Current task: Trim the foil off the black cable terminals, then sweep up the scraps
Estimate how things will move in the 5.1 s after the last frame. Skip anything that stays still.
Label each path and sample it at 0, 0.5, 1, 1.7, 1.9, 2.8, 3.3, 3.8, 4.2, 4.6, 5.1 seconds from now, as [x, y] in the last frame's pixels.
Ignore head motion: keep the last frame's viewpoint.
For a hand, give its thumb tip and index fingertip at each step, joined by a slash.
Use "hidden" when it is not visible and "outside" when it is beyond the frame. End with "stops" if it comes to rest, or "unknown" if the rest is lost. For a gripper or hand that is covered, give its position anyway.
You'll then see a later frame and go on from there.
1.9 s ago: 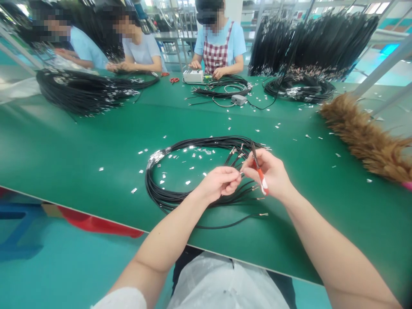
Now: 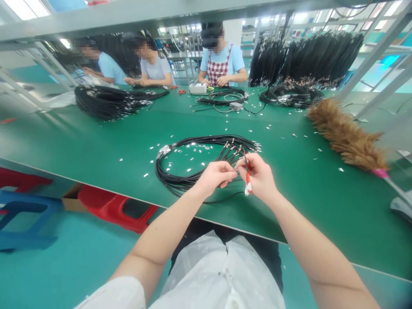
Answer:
red-handled scissors: [248, 178] [246, 186] [239, 184] [233, 170] [235, 176] [236, 158] [241, 146] [222, 157] [225, 157] [228, 157] [228, 165]
bundle of black cables: [164, 153] [160, 155] [157, 153] [158, 150] [158, 150] [162, 146] [163, 144] [162, 142] stops
left hand: [238, 174]/[232, 176] [229, 169]/[225, 169] [226, 168]/[224, 171] [227, 175]/[223, 176] [228, 181]/[226, 183] [230, 164]/[228, 165] [225, 159]/[224, 161] [214, 146]/[213, 144] [213, 146]/[212, 149] stops
right hand: [241, 169]/[240, 167] [232, 183]/[242, 179] [227, 182]/[238, 179] [229, 171]/[228, 175] [233, 180]/[232, 183] [236, 161]/[229, 161] [229, 144]/[236, 143] [209, 153]/[219, 153] [211, 155]/[221, 153] [215, 153]/[223, 154] [215, 160]/[224, 169]

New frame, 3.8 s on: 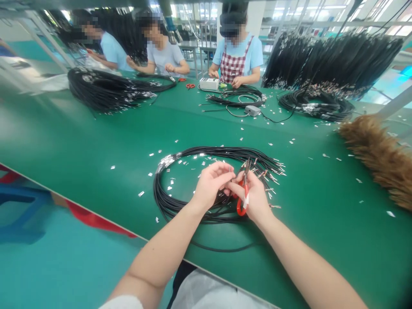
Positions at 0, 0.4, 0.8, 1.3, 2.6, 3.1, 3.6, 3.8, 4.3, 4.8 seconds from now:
red-handled scissors: [245, 191] [249, 190] [253, 192] [254, 206] [322, 231] [326, 221] [250, 159] [252, 157] [254, 173] [246, 213]
bundle of black cables: [165, 162] [168, 162] [168, 162] [169, 162] [171, 164] [171, 162] [163, 161] [157, 159] [149, 165] [126, 126]
left hand: [234, 174]/[232, 169] [233, 172]/[230, 175] [233, 175]/[231, 177] [233, 173]/[231, 176] [198, 234]/[205, 199] [190, 197]/[193, 194] [164, 139]/[166, 132] [155, 126]/[162, 121] [152, 120]/[156, 115] [200, 28]/[188, 21]
right hand: [227, 184]/[239, 181] [230, 186]/[241, 182] [236, 184]/[244, 183] [235, 195]/[247, 209] [306, 216]/[306, 217] [306, 210]/[314, 201] [246, 163]/[249, 154] [250, 163]/[251, 153] [255, 166]/[251, 163] [247, 204]/[240, 198]

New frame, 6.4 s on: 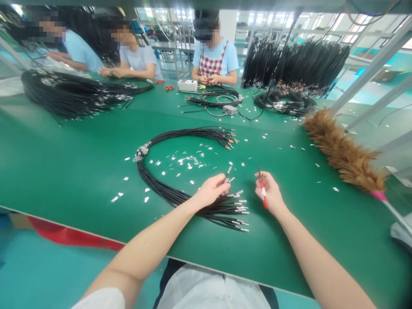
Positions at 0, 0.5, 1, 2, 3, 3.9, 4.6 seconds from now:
red-handled scissors: [263, 191] [242, 178] [239, 178] [236, 183] [233, 191] [235, 186] [237, 185]
left hand: [231, 185]/[225, 189] [226, 179]/[222, 184] [225, 179]/[223, 179] [226, 183]/[221, 184] [220, 176]/[216, 177] [224, 183]/[221, 186] [224, 183]/[217, 184]
right hand: [254, 187]/[257, 176] [229, 172]/[234, 164] [228, 173]/[232, 166] [223, 176]/[230, 171] [221, 188]/[223, 182] [226, 180]/[228, 177] [225, 177]/[230, 175]

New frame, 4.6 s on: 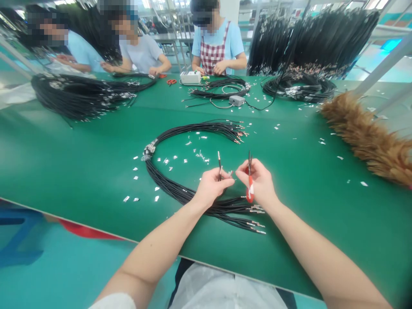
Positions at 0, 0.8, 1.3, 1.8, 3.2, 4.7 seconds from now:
red-handled scissors: [250, 183] [241, 186] [237, 190] [239, 192] [248, 194] [248, 184]
left hand: [236, 181]/[228, 182] [232, 175]/[226, 173] [228, 172]/[227, 175] [232, 176]/[228, 170] [223, 168]/[221, 174] [233, 177]/[226, 180]
right hand: [236, 175]/[242, 172] [225, 182]/[233, 176] [221, 182]/[231, 179] [223, 184]/[233, 179] [231, 184]/[233, 198] [233, 176]/[240, 172]

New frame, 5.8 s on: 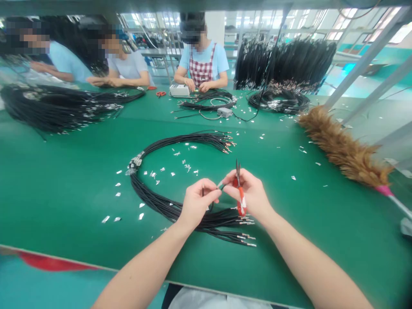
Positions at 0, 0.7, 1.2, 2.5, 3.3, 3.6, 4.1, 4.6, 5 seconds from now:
red-handled scissors: [241, 192] [237, 201] [240, 195] [241, 204] [246, 181] [237, 185] [236, 185] [232, 199] [231, 201]
left hand: [219, 190]/[213, 192] [225, 196]/[217, 197] [227, 197]/[222, 199] [208, 183]/[206, 189] [217, 188]/[216, 187] [223, 195]/[219, 195] [220, 192]/[217, 197] [211, 186]/[207, 188] [214, 190]/[209, 191]
right hand: [224, 188]/[229, 182] [226, 191]/[229, 189] [228, 184]/[233, 183] [220, 198]/[227, 204] [228, 182]/[235, 174] [223, 183]/[227, 175] [222, 182]/[229, 177] [216, 202]/[226, 192] [216, 202]/[228, 196]

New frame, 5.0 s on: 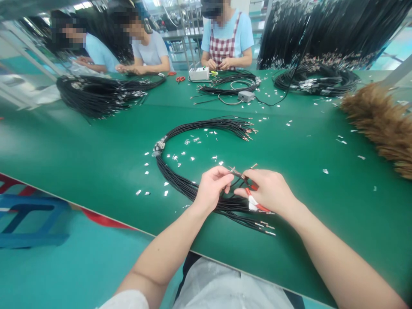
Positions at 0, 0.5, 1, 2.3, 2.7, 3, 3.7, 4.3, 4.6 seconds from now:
red-handled scissors: [251, 189] [256, 183] [256, 183] [246, 192] [247, 186] [276, 194] [259, 191] [298, 192] [295, 193]
left hand: [234, 176]/[229, 177] [238, 181]/[233, 181] [240, 186]/[237, 189] [232, 177]/[231, 179] [233, 176]/[230, 181] [230, 172]/[227, 178] [227, 173]/[222, 177] [254, 205]/[250, 194] [246, 209]/[240, 202]
right hand: [236, 188]/[247, 184] [239, 176]/[245, 172] [239, 178]/[246, 174] [228, 185]/[240, 182] [234, 177]/[243, 173] [250, 184]/[258, 192] [243, 181]/[244, 195] [284, 186]/[288, 181] [282, 186]/[284, 181]

